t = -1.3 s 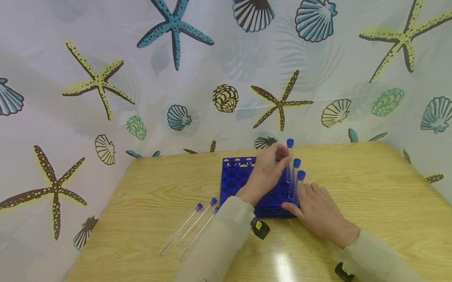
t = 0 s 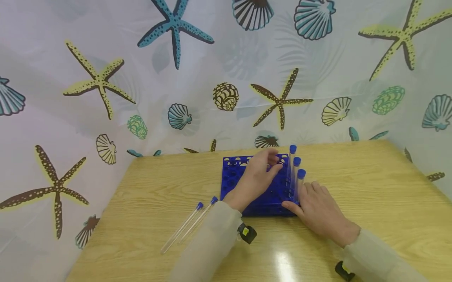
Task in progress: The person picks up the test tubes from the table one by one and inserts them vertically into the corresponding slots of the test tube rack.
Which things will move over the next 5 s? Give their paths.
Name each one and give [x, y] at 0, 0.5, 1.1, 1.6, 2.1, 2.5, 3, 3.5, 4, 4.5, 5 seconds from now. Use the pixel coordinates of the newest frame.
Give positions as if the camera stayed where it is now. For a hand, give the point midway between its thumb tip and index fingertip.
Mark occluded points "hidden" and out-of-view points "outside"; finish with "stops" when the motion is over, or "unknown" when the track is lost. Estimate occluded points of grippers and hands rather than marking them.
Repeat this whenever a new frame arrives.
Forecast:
clear test tube with blue cap: [182, 228] [182, 228] [182, 228] [182, 228] [182, 228] [182, 228] [181, 228] [180, 225] [185, 216] [191, 204] [198, 193]
left hand: [278, 158] [250, 161] [215, 169] [198, 186] [190, 202] [189, 213] [189, 217] [188, 216] [191, 207] [197, 195] [202, 183]

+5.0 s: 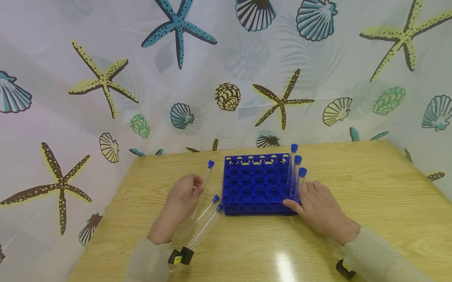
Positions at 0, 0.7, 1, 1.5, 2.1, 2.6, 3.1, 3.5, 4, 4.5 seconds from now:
clear test tube with blue cap: [201, 192] [222, 177] [233, 173] [255, 167] [275, 171] [281, 175] [282, 180] [282, 184] [283, 188] [283, 188]
left hand: [205, 182] [224, 171] [235, 168] [255, 166] [274, 170] [280, 173] [281, 177] [281, 181] [282, 184] [281, 185]

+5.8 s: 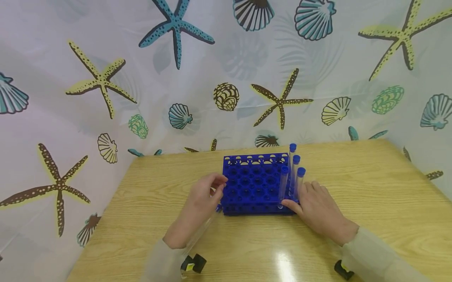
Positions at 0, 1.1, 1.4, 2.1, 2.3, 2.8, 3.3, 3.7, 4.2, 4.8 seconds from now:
clear test tube with blue cap: [199, 218] [199, 218] [198, 218] [199, 218] [198, 218] [198, 217] [196, 201] [202, 186] [216, 172] [234, 165]
left hand: [227, 182] [202, 205] [203, 210] [203, 212] [203, 212] [203, 210] [202, 195] [206, 178] [218, 167] [236, 163]

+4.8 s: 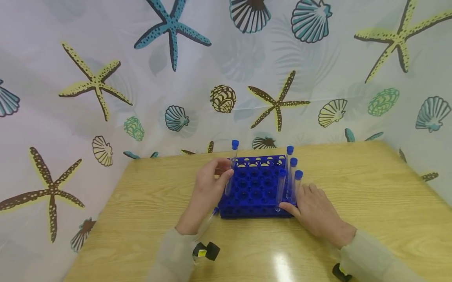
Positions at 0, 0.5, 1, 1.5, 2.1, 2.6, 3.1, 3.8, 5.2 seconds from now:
clear test tube with blue cap: [231, 168] [250, 163] [267, 164] [273, 169] [276, 173] [278, 177] stops
left hand: [233, 166] [250, 162] [268, 164] [274, 166] [276, 170] [276, 175] [276, 176] [260, 177] [206, 204]

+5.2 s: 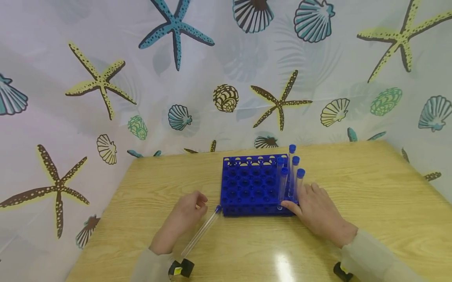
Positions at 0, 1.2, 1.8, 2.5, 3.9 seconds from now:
clear test tube with blue cap: [201, 232] [202, 233] [201, 231] [204, 216] [224, 179]
left hand: [209, 202] [212, 221] [209, 219] [208, 204] [226, 171]

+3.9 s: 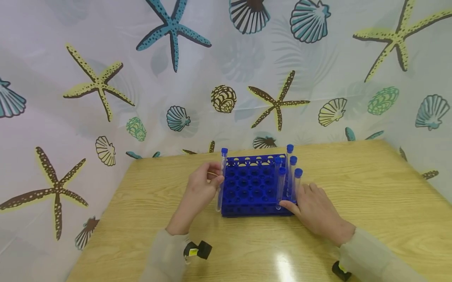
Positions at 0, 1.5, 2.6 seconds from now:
clear test tube with blue cap: [222, 179] [269, 155] [275, 166]
left hand: [224, 171] [268, 151] [274, 160]

